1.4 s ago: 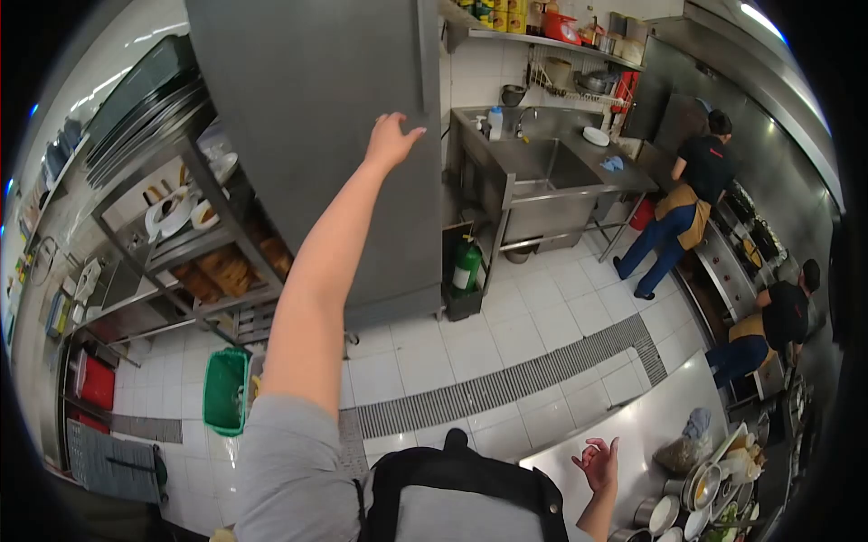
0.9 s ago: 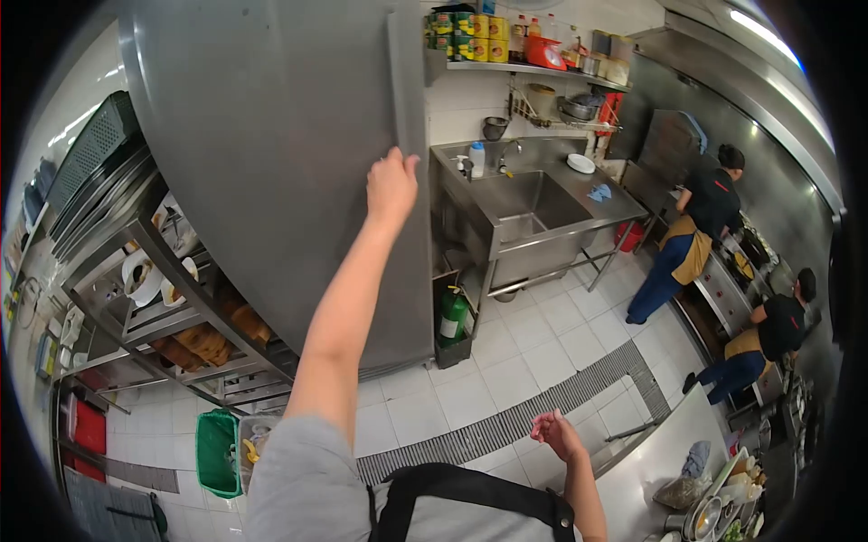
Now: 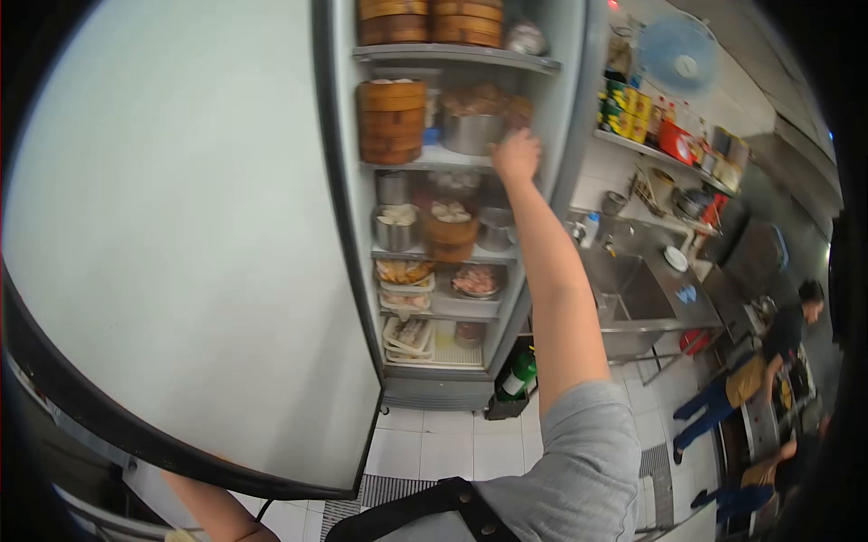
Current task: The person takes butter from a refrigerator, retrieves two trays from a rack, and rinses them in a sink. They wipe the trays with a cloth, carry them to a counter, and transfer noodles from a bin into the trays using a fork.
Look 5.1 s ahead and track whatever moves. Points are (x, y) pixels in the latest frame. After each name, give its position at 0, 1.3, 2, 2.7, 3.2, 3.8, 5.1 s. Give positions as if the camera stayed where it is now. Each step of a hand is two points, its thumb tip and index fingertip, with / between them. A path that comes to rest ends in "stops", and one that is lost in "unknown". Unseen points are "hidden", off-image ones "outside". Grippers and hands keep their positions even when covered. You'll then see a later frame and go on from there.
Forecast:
stainless steel refrigerator door: (190, 244) (453, 210) (339, 42) stops
butter block in clear plastic bag: (505, 152) (613, 449) (386, 415) (224, 469) (224, 467) (184, 443) (158, 458)
grey-green perforated plastic basket: (217, 84) (217, 84) (217, 84) (217, 84) (217, 84) (203, 86) (240, 60)
left hand: (159, 375)/(154, 388) (585, 195)/(576, 198) (350, 495)/(348, 508) (217, 477)/(234, 467) (199, 470)/(215, 455) (163, 444)/(179, 432) (133, 453)/(148, 443)
right hand: (499, 145)/(526, 136) (634, 445)/(628, 428) (388, 415)/(390, 378) (236, 486)/(211, 448) (126, 120)/(138, 81) (195, 55)/(229, 37) (250, 32)/(268, 21)

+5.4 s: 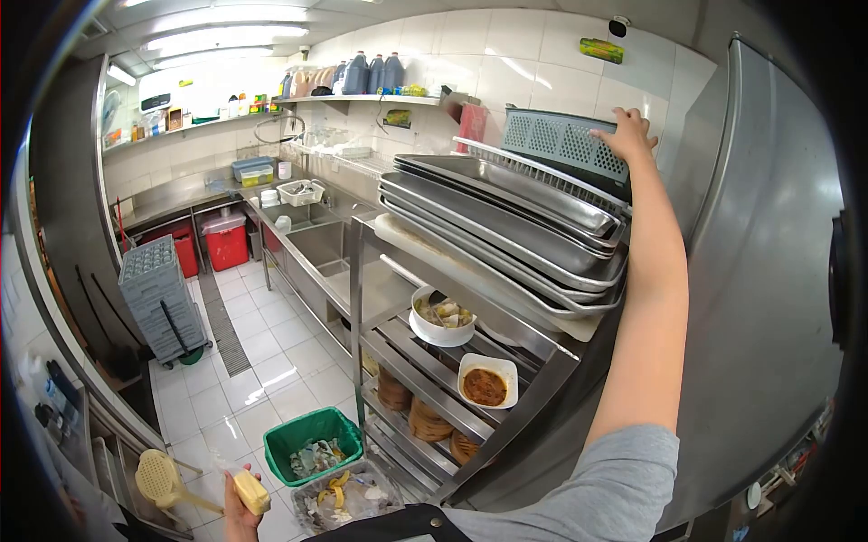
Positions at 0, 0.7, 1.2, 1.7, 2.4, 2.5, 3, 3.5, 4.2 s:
butter block in clear plastic bag: (250, 491) (297, 492) (312, 503) (311, 506) (325, 503) (327, 504) (322, 494) (326, 501) (337, 500)
deep steel tray: (515, 190) (490, 177) (489, 176) (519, 113) (520, 126) (518, 112) (492, 158) (485, 166) (506, 115)
black baking tray: (502, 203) (502, 203) (483, 192) (524, 168) (507, 169) (507, 166) (455, 195) (455, 195) (490, 164)
left hand: (220, 469)/(246, 467) (271, 469)/(297, 469) (287, 482)/(315, 483) (289, 486)/(312, 486) (309, 481)/(329, 482) (309, 482)/(331, 483) (305, 471)/(328, 473) (311, 478)/(333, 480) (323, 479)/(343, 480)
right hand: (593, 133)/(617, 115) (518, 211)/(536, 207) (531, 206)/(525, 190) (569, 122)/(561, 120) (551, 126)/(582, 131) (553, 114)/(587, 121) (507, 200)/(560, 169) (511, 208)/(530, 169) (514, 145)/(529, 109)

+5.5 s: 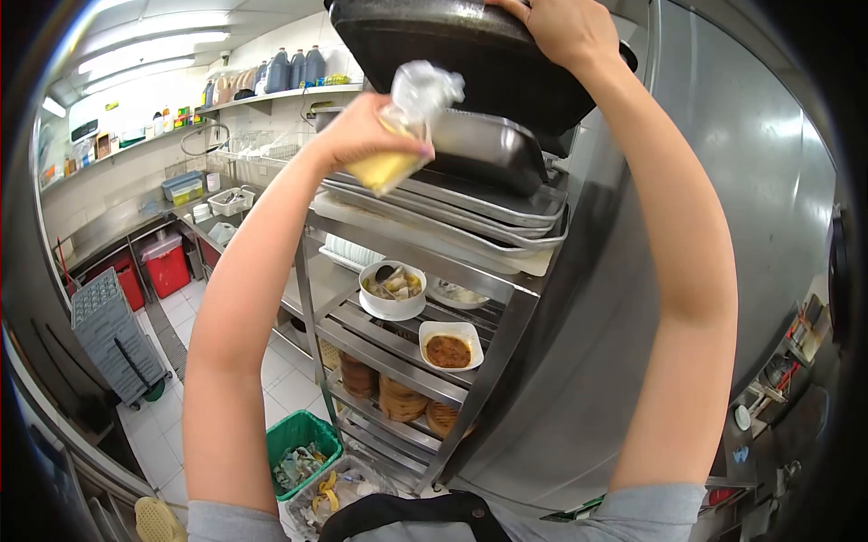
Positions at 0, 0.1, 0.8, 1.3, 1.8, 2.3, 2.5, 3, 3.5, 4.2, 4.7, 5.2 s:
butter block in clear plastic bag: (387, 160) (384, 137) (105, 270) (179, 477) (248, 539) (263, 533) (263, 526) (268, 534) (273, 539) outside outside outside
deep steel tray: (475, 11) (468, 21) (430, 87) (412, 136) (431, 122) (441, 100) (426, 93) (431, 82) (404, 62) (237, 264) (172, 455) (266, 513)
deep steel tray: (454, 146) (446, 135) (189, 168) (166, 454) (245, 515) (250, 514) (253, 505) (257, 514) (261, 519) outside outside hidden
black baking tray: (475, 61) (487, 50) (434, 136) (410, 160) (412, 176) (412, 176) (412, 176) (412, 176) (412, 176) hidden hidden hidden
left hand: (430, 154)/(418, 126) (427, 120)/(407, 99) (113, 261)/(80, 195) (206, 490)/(176, 461) outside/(245, 521) (291, 541)/(263, 521) (291, 536)/(262, 516) (296, 541)/(266, 524) outside/(274, 528) unknown
right hand: outside/(540, 14) outside/(548, 9) (434, 88)/(476, 91) (435, 144)/(464, 147) (450, 87)/(462, 85) (472, 26)/(488, 32) (466, 15)/(483, 23) (464, 2)/(486, 9) outside unknown

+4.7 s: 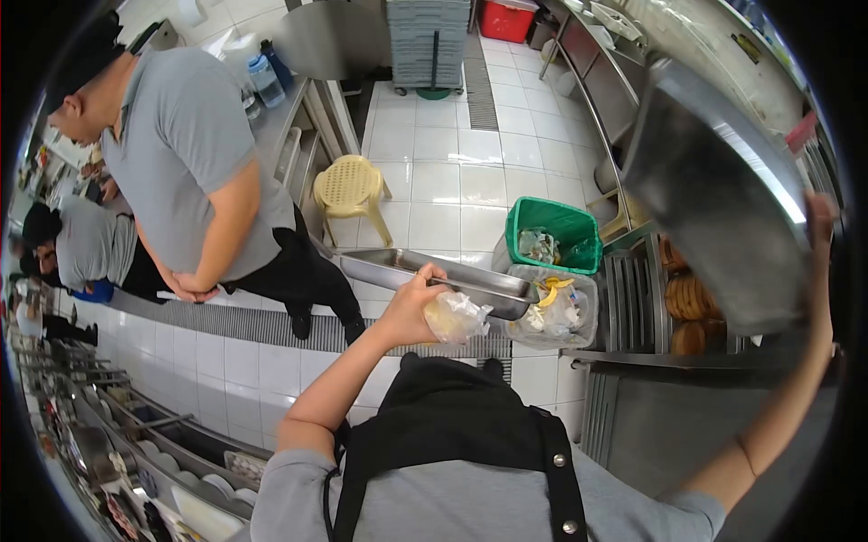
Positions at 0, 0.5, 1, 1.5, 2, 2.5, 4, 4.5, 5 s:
butter block in clear plastic bag: (448, 317) (416, 254) (478, 153) (507, 62) (549, 36) (566, 7) (664, 134) stops
deep steel tray: (719, 196) (553, 267) (488, 132) (502, 67) (527, 22) (589, 12) (676, 87) (679, 62) (675, 56)
deep steel tray: (437, 280) (369, 238) (437, 131) (471, 55) (517, 24) (576, 2) (667, 86) (672, 60) (668, 51)
left hand: (456, 338)/(453, 301) (420, 283)/(415, 244) (480, 165)/(475, 145) (507, 70)/(505, 65) (540, 37)/(546, 35) (567, 3)/(575, 4) (667, 126)/(671, 130) (677, 97)/(683, 99) (682, 103)/(685, 106)
right hand: (814, 205)/(811, 205) (593, 266)/(596, 257) (520, 136)/(535, 150) (546, 77)/(556, 80) (559, 44)/(563, 36) (590, 19)/(599, 20) (650, 50)/(662, 52) (667, 35)/(677, 37) (664, 52)/(672, 56)

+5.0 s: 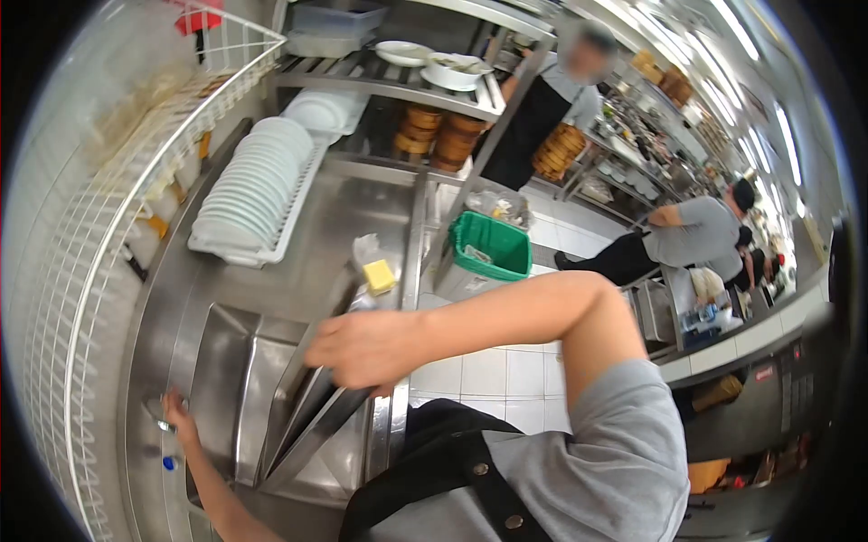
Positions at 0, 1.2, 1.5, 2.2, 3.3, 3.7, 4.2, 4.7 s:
deep steel tray: (301, 400) (256, 435) (264, 445) (268, 417) (274, 454) (277, 427) (300, 362) (305, 363)
deep steel tray: (330, 423) (299, 473) (268, 507) (264, 463) (195, 482) (229, 505) (282, 428) (250, 456)
left hand: (177, 398)/(174, 389) (279, 501)/(272, 511) (283, 499)/(269, 503) (233, 432)/(218, 423) (237, 514)/(223, 508) (238, 505)/(234, 502) (236, 425)/(224, 416) (224, 466)/(211, 457)
right hand: (386, 391)/(360, 370) (300, 432)/(295, 422) (215, 452)/(215, 449) (202, 441)/(202, 438) (285, 398)/(293, 376) (283, 355)/(282, 346) (295, 318)/(302, 307) (315, 307)/(322, 303)

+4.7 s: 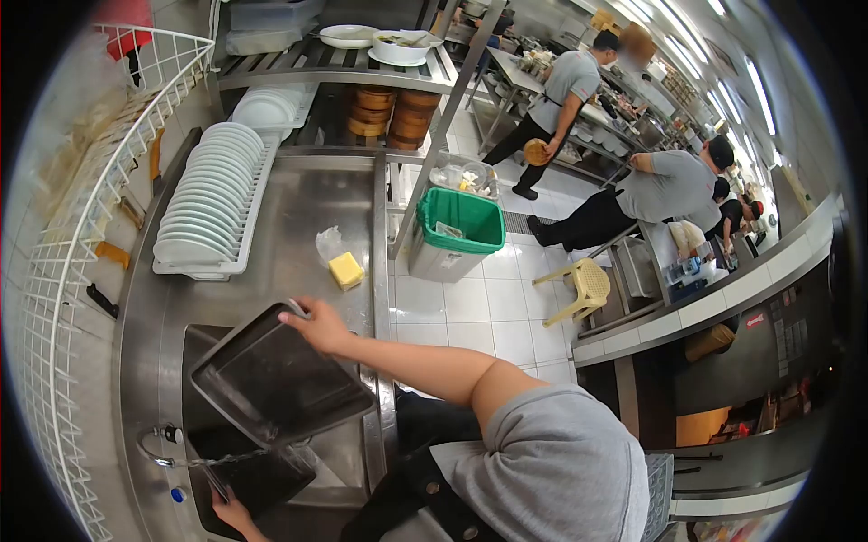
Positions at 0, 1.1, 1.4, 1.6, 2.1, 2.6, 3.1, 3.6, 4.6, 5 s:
deep steel tray: (281, 377) (272, 378) (272, 364) (272, 370) (253, 383) (278, 379) (259, 421) (260, 447) (314, 443) (329, 448)
deep steel tray: (251, 474) (282, 443) (253, 431) (243, 467) (253, 507) (254, 511) (213, 511) (215, 432) (291, 387) (308, 386)
left hand: (228, 489)/(214, 482) (235, 459)/(231, 455) (233, 461)/(214, 443) (256, 500)/(231, 472) outside/(269, 539) outside (271, 520)/(245, 522) (281, 525)/(273, 503) (164, 433)/(180, 424) (167, 423)/(182, 428)
right hand: (280, 317)/(288, 311) (229, 345)/(238, 320) (278, 310)/(284, 290) (305, 307)/(291, 292) (305, 296)/(262, 298) (296, 283)/(287, 277) (259, 320)/(257, 323) (248, 330)/(234, 327) (354, 381)/(336, 371) (375, 378)/(354, 371)

